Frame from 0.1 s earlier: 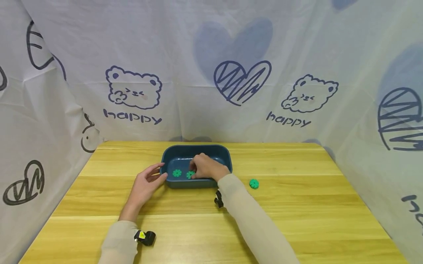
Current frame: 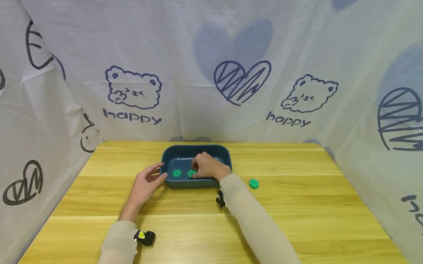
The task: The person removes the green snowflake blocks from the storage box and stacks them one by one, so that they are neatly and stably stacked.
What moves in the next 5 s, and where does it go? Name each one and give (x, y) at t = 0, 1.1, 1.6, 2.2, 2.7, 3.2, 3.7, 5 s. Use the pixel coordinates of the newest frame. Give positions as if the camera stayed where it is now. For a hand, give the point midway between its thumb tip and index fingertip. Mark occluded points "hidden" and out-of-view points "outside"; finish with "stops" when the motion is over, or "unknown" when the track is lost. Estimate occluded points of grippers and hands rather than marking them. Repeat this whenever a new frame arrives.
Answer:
green snowflake block: (192, 174) (232, 167) (248, 173) (254, 177) (255, 180) (254, 182) stops
right hand: (191, 171) (230, 167) (246, 173) (251, 176) (252, 179) stops

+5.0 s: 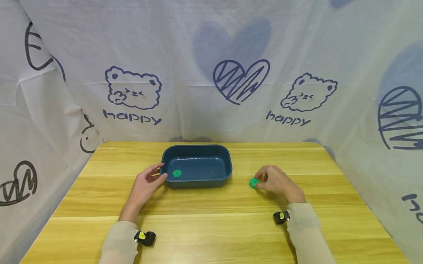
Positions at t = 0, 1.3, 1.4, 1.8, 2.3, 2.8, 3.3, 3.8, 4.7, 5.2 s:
green snowflake block: (177, 173) (177, 173) (177, 173) (177, 173) (177, 173) (177, 173) (177, 173) (180, 176) (189, 176) (192, 168)
right hand: (251, 180) (243, 169) (239, 167) (221, 161) (196, 163) (182, 170) (176, 172) (178, 174) (186, 174) (190, 168)

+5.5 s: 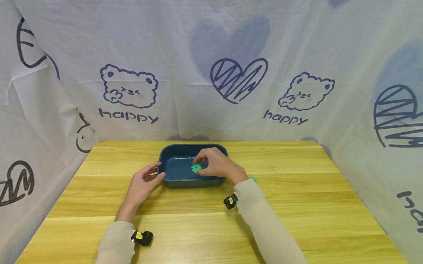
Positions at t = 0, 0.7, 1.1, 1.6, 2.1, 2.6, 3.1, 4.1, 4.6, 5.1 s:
green snowflake block: (196, 168) (220, 169) (234, 172) (243, 175) (251, 176) (252, 178) stops
right hand: (194, 168) (217, 168) (230, 170) (239, 173) (246, 176) (247, 177) (247, 178) (247, 179) (247, 179) (248, 175)

